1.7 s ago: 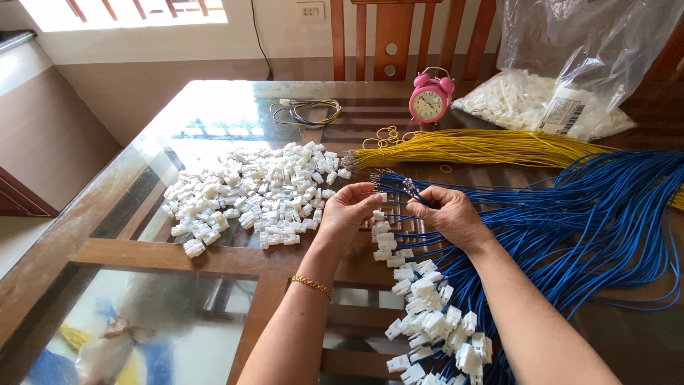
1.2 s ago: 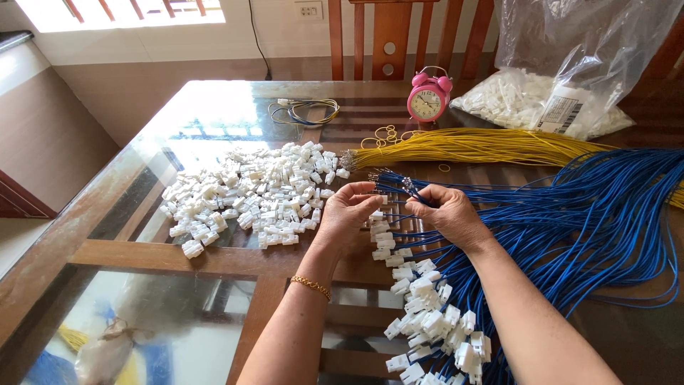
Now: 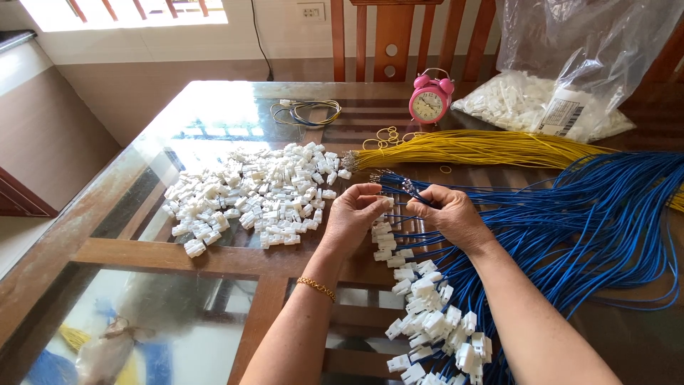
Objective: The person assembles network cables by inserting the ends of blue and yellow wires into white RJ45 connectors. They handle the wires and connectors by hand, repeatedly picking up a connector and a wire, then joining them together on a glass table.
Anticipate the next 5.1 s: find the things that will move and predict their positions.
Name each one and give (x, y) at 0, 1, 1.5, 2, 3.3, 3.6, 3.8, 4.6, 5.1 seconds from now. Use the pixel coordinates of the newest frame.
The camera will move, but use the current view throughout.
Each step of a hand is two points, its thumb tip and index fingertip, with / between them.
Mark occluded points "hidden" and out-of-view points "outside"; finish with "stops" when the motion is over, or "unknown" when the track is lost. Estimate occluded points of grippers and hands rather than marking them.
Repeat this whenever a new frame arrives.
bunch of blue wires: (426, 200) (439, 183) (522, 171) (462, 172) (463, 178) (460, 176) (453, 177) (435, 198) (437, 195)
white connector: (386, 202) (386, 223) hidden hidden hidden hidden hidden hidden hidden
pile of loose white connectors: (256, 192) (256, 192) (256, 192) (256, 192) (271, 179) (272, 179) (268, 179) stops
left hand: (392, 205)/(381, 188) (395, 226)/(402, 214) (410, 238)/(403, 252) (393, 203)/(389, 195) (348, 219)/(304, 185) (361, 213)/(356, 191) (371, 215)/(365, 208) (391, 187)/(395, 179) (392, 196)/(396, 191)
right hand: (402, 209)/(406, 208) (426, 180)/(423, 183) (559, 141)/(543, 141) (453, 171)/(444, 179) (454, 174)/(444, 178) (456, 173)/(444, 178) (447, 176)/(438, 181) (411, 200)/(413, 203) (419, 195)/(418, 207)

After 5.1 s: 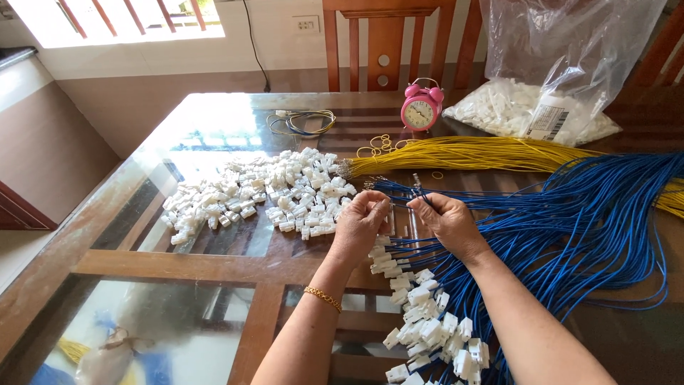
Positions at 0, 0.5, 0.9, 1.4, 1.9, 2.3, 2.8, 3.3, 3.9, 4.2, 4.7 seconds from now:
white connector: hidden (379, 201) (376, 194) (372, 199) (376, 201) (378, 199) (381, 199) (385, 201) (388, 203) (390, 205) (384, 220)
left hand: (385, 204)/(389, 199) (389, 208)/(383, 192) (376, 195)/(377, 184) (377, 197)/(376, 184) (371, 194)/(372, 188) (369, 196)/(375, 186) (372, 197)/(374, 187) (377, 195)/(379, 191) (384, 196)/(384, 193) (389, 197)/(388, 195) (394, 223)/(403, 215)
right hand: (411, 203)/(410, 215) (421, 198)/(420, 202) (418, 202)/(418, 204) (411, 205)/(415, 205) (407, 207)/(412, 206) (407, 209)/(412, 208) (406, 211)/(411, 206) (404, 212)/(410, 206) (404, 210)/(410, 210) (400, 212)/(407, 212) (412, 199)/(409, 206)

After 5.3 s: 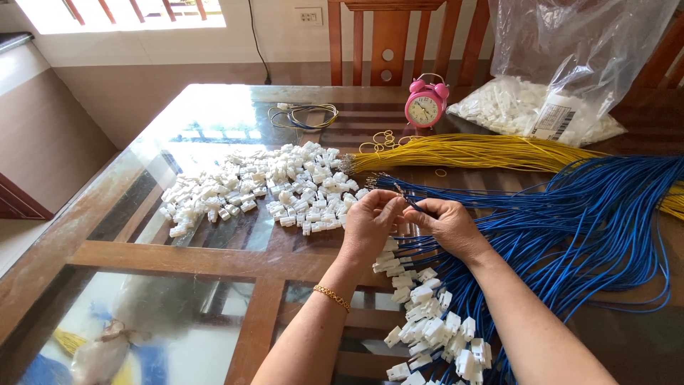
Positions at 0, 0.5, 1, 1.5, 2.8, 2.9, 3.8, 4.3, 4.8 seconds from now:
bunch of blue wires: (424, 210) (425, 202) (425, 204) (420, 208) (439, 197) (439, 197) (434, 202) (432, 202) (427, 202)
white connector: hidden hidden hidden hidden (386, 196) (386, 197) (393, 204) (399, 204) (397, 216)
left hand: (402, 200)/(404, 197) (391, 197)/(393, 195) (357, 190)/(362, 183) (364, 219)/(368, 202) (380, 198)/(381, 184) (379, 200)/(382, 186) (387, 205)/(381, 188) (393, 205)/(388, 189) (407, 215)/(411, 199)
right hand: (399, 212)/(400, 218) (407, 206)/(407, 210) (408, 207)/(410, 212) (406, 214)/(407, 219) (417, 197)/(419, 203) (416, 198)/(419, 202) (409, 204)/(415, 208) (407, 203)/(413, 209) (409, 201)/(411, 212)

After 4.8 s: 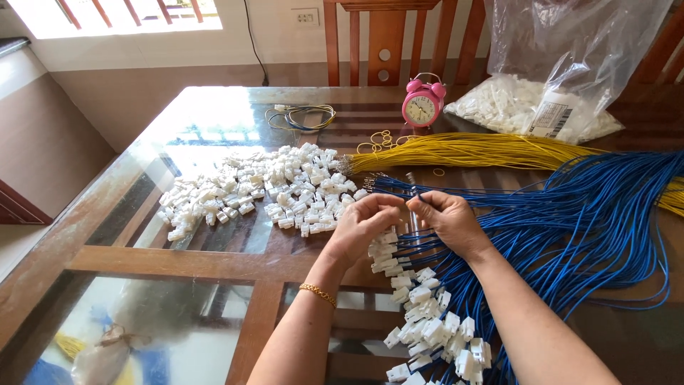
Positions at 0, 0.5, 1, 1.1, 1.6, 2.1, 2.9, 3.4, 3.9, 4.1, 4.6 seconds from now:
white connector: (393, 217) (386, 234) (386, 234) (386, 234) (386, 234) (386, 234) hidden hidden hidden hidden hidden
white connector: hidden hidden hidden hidden hidden hidden (388, 193) (385, 198) (394, 205) (393, 208) (384, 198)
left hand: (404, 215)/(408, 199) (403, 204)/(402, 203) (384, 197)/(384, 198) (351, 190)/(356, 185) (363, 226)/(361, 210) (353, 219)/(353, 209) (396, 194)/(395, 189) (381, 199)/(383, 191) (389, 198)/(395, 195) (394, 198)/(396, 197) (379, 196)/(385, 189)
right hand: (406, 202)/(408, 213) (394, 216)/(397, 214) (402, 206)/(403, 208) (406, 202)/(405, 207) (411, 200)/(408, 217) (406, 204)/(404, 221) (414, 196)/(416, 197) (414, 195)/(411, 203) stops

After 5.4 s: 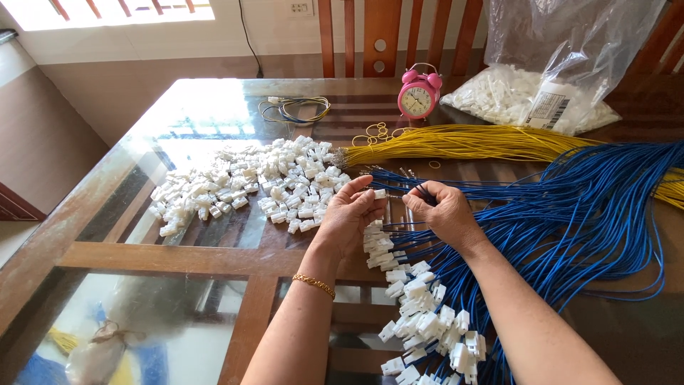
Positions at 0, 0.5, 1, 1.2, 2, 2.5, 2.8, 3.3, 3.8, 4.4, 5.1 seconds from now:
white connector: (379, 194) (386, 197) (386, 197) (384, 196) (386, 197) (387, 195) (387, 197) (389, 198) (390, 206) (377, 223) (377, 223)
left hand: (371, 192)/(370, 177) (378, 195)/(372, 179) (380, 194)/(374, 180) (377, 194)/(373, 180) (380, 195)/(377, 182) (385, 196)/(385, 186) (384, 197)/(386, 186) (386, 199)/(389, 187) (394, 204)/(399, 193) (390, 189)/(387, 185) (376, 181)/(382, 179)

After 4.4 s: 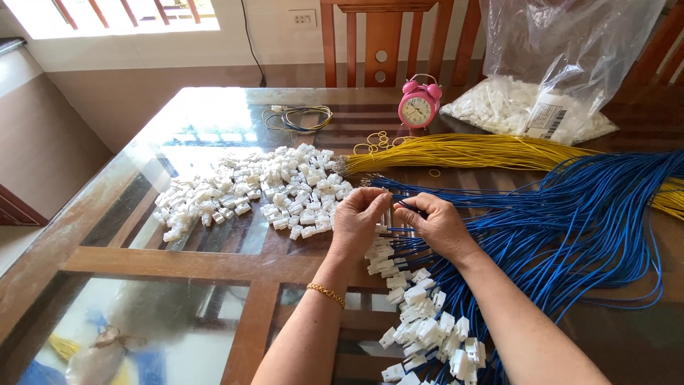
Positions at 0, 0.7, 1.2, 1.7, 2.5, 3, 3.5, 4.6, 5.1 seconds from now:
bunch of blue wires: (415, 209) (419, 200) (415, 203) (412, 209) (423, 200) stops
white connector: hidden hidden hidden hidden (370, 200) (372, 197) (375, 200) (384, 204) (380, 207)
left hand: (391, 197)/(387, 193) (377, 188)/(382, 187) (385, 198)/(387, 190) (348, 221)/(347, 210) (382, 207)/(372, 191) (368, 200)/(367, 187) (370, 201)/(366, 185) (381, 203)/(375, 187) (384, 208)/(378, 191)
right hand: (394, 209)/(394, 210) (400, 200)/(400, 206) (399, 201)/(399, 210) (396, 211)/(397, 219) (403, 205)/(404, 207) (403, 204)/(406, 207) (401, 208)/(405, 209) (400, 209)/(402, 211) (404, 195)/(400, 205)

